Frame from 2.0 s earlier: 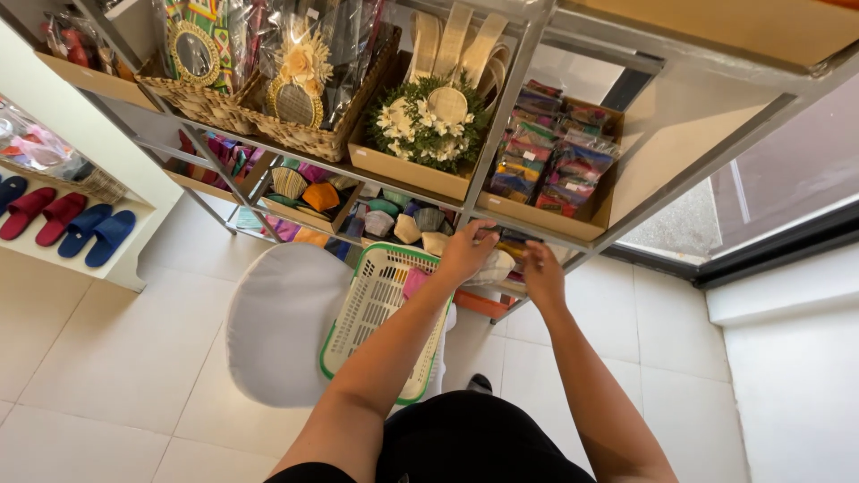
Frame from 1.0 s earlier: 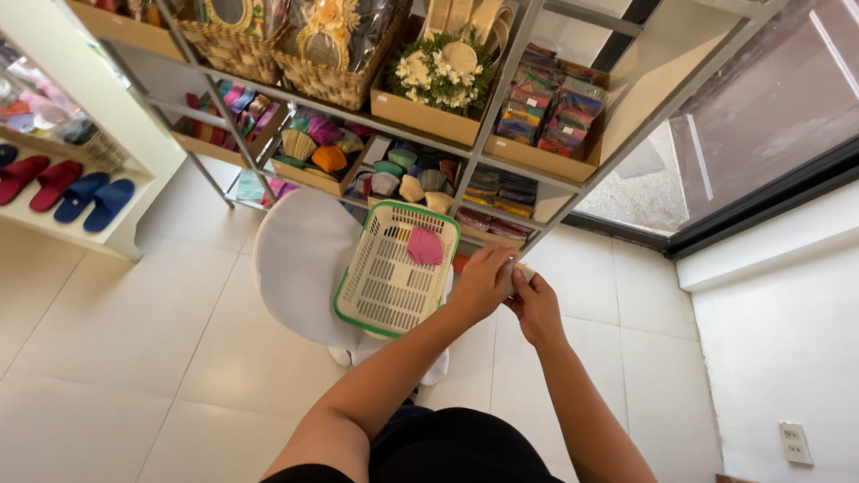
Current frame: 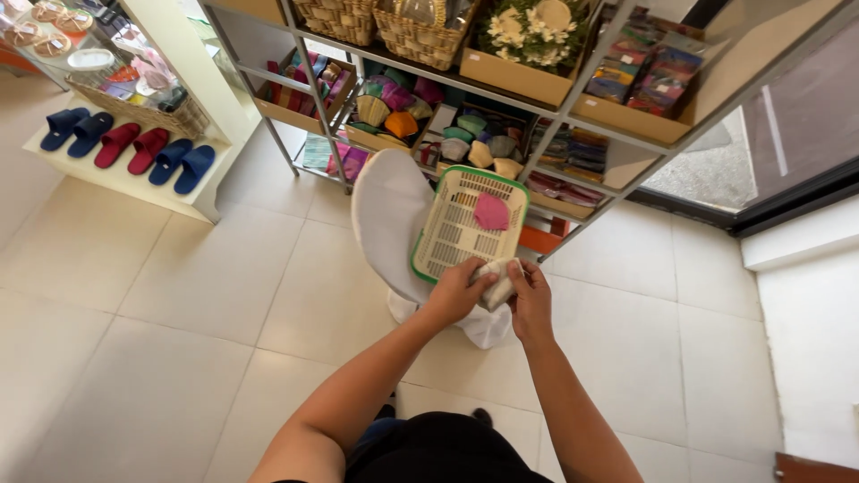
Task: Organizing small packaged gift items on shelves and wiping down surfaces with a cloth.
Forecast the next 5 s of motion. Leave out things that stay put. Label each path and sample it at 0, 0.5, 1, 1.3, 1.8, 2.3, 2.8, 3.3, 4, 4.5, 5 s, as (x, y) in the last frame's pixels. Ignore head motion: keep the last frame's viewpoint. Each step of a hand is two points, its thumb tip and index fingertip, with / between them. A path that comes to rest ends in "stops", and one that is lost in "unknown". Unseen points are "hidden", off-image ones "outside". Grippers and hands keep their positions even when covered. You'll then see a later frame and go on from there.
white cloth: (498, 283) (459, 266) (471, 294) (482, 289) (494, 292) (469, 290) (450, 285) (448, 281) (482, 281) (472, 315) (459, 290)
left hand: (494, 277)/(487, 271) (433, 257)/(432, 245) (447, 257)/(452, 258) (464, 260)/(468, 254) (493, 266)/(499, 251) (479, 263)/(472, 253) (459, 263)/(452, 255) (452, 267)/(453, 255) (474, 253)/(479, 249) (469, 288)/(474, 287) (456, 267)/(458, 261)
right hand: (517, 264)/(514, 260) (456, 232)/(443, 228) (475, 247)/(456, 248) (492, 260)/(480, 260) (515, 251)/(502, 251) (492, 256)/(486, 253) (490, 267)/(488, 265) (489, 273)/(486, 271) (495, 275)/(493, 272) (496, 278)/(495, 276) (493, 275)/(490, 270)

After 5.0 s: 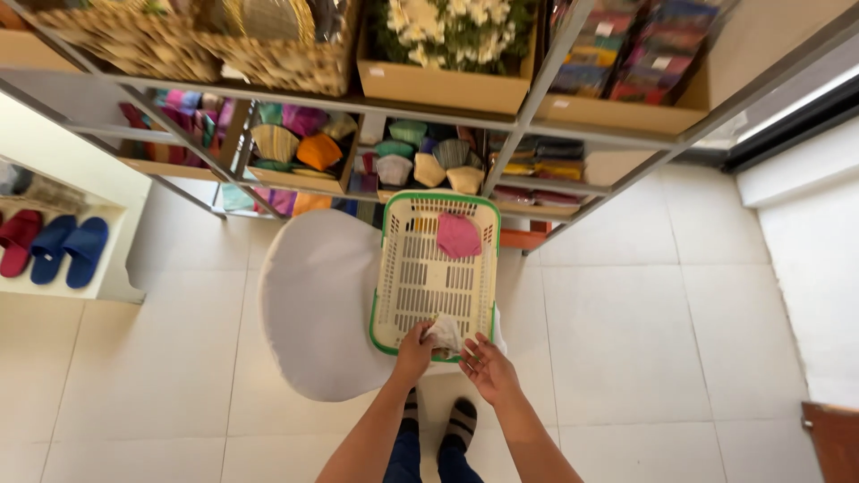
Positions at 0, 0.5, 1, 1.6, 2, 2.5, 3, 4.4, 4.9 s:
white cloth: (444, 335) (420, 333) stops
pink cloth: (458, 235) (458, 235) (458, 235) (458, 235) (458, 235) (458, 235) (458, 235) (419, 257) (419, 268)
left hand: (434, 335)/(434, 324) (430, 356)/(432, 358) (391, 355)/(390, 344) (287, 357)/(285, 345) (261, 361)/(248, 361) (209, 364)/(203, 370) (178, 376)/(179, 376) (399, 282)/(398, 275) (401, 280)/(401, 273)
right hand: (482, 343)/(477, 334) (483, 361)/(482, 347) (468, 368)/(464, 352) (361, 404)/(361, 390) (342, 416)/(343, 403) (344, 413)/(347, 401) (356, 398)/(358, 389) (422, 266)/(430, 258) (425, 269)/(425, 267)

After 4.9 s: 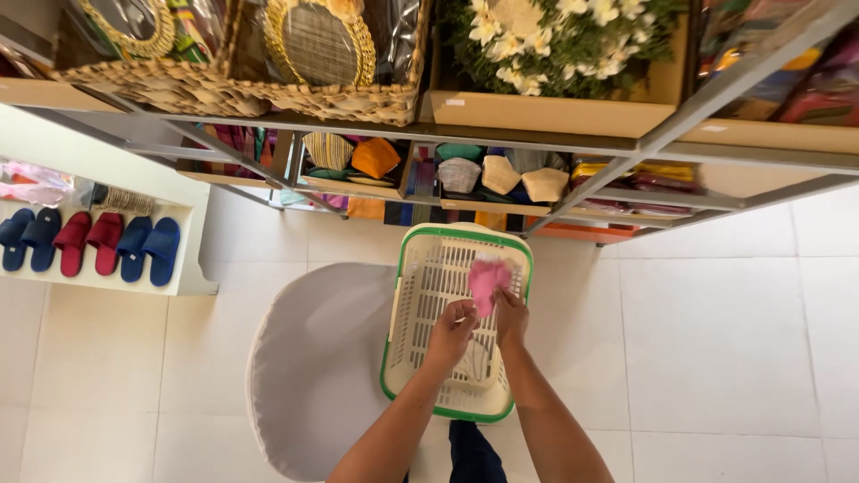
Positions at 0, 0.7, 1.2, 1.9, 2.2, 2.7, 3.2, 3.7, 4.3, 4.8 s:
pink cloth: (487, 283) (292, 424) outside outside outside hidden hidden hidden hidden hidden
left hand: (474, 314)/(473, 303) (304, 381)/(336, 347) (90, 475)/(99, 436) outside outside unknown
right hand: (497, 290)/(496, 287) (367, 392)/(365, 391) outside/(92, 426) (33, 464)/(105, 371) outside outside unknown

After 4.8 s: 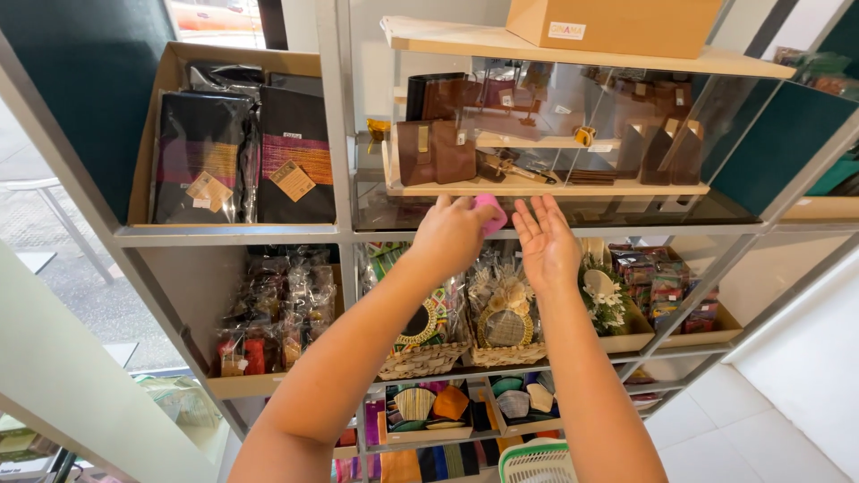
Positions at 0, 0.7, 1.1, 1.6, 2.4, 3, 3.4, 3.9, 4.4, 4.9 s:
pink cloth: (489, 213) (545, 210) (567, 202) (599, 206) (456, 212) (437, 212) (512, 214) (531, 210) (570, 215) (630, 233)
left hand: (474, 228)/(487, 213) (538, 226)/(553, 209) (560, 222)/(576, 207) (578, 227)/(602, 210) (441, 235)/(460, 221) (426, 247)/(446, 216) (494, 241)/(519, 220) (514, 232)/(539, 211) (551, 236)/(574, 220) (601, 247)/(635, 234)
right hand: (554, 211)/(545, 194) (608, 241)/(600, 222) (627, 247)/(619, 227) (623, 248)/(614, 229) (545, 247)/(535, 230) (536, 252)/(535, 237) (565, 265)/(564, 249) (591, 277)/(585, 261) (614, 305)/(607, 290) (593, 335)/(589, 323)

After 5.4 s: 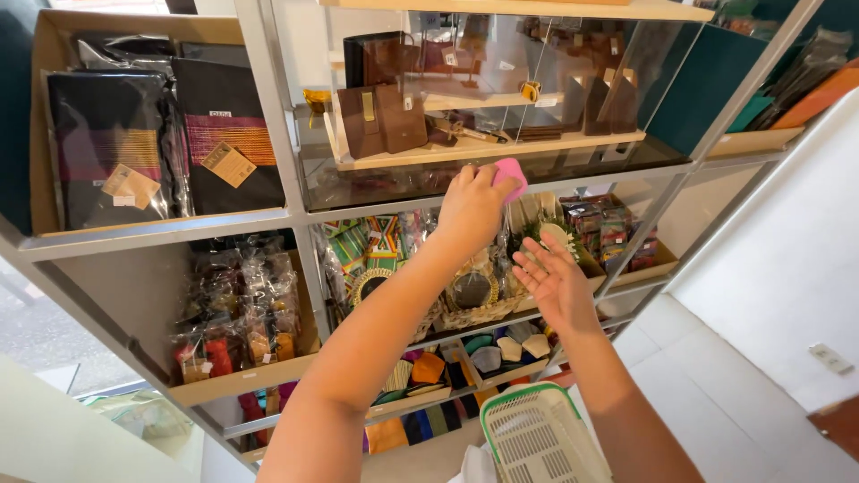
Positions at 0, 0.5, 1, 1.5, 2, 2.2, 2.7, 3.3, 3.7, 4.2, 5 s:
pink cloth: (509, 178) (565, 165) (654, 151) (703, 147) (718, 160) (687, 166) (576, 328) outside outside (634, 468) (586, 482)
left hand: (493, 205)/(515, 185) (540, 187)/(552, 166) (613, 168)/(615, 143) (649, 165)/(657, 140) (640, 174)/(673, 162) (612, 185)/(642, 173) (530, 341)/(553, 323) outside outside/(607, 459) outside/(621, 455) outside/(564, 477)
right hand: (546, 252)/(543, 233) (585, 221)/(579, 205) (642, 208)/(627, 190) (647, 227)/(629, 214) (628, 285)/(614, 274) (602, 310)/(588, 301) (572, 372)/(559, 359) outside outside/(606, 469) (635, 476)/(627, 467) (596, 481)/(592, 478)

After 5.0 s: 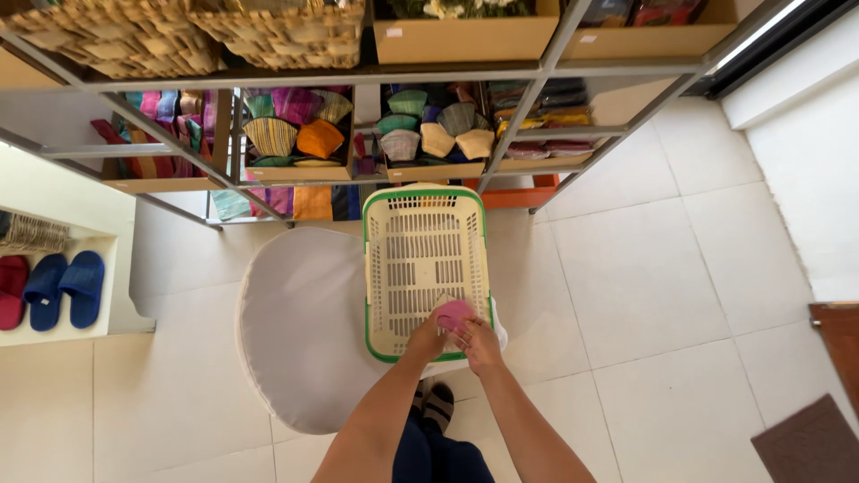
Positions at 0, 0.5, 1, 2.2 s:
pink cloth: (454, 317) (450, 358) (450, 358) hidden
left hand: (449, 332)/(440, 305) (476, 308)/(480, 304) (542, 257)/(554, 251) outside
right hand: (467, 320)/(467, 315) (507, 292)/(508, 281) (600, 255)/(601, 239) outside

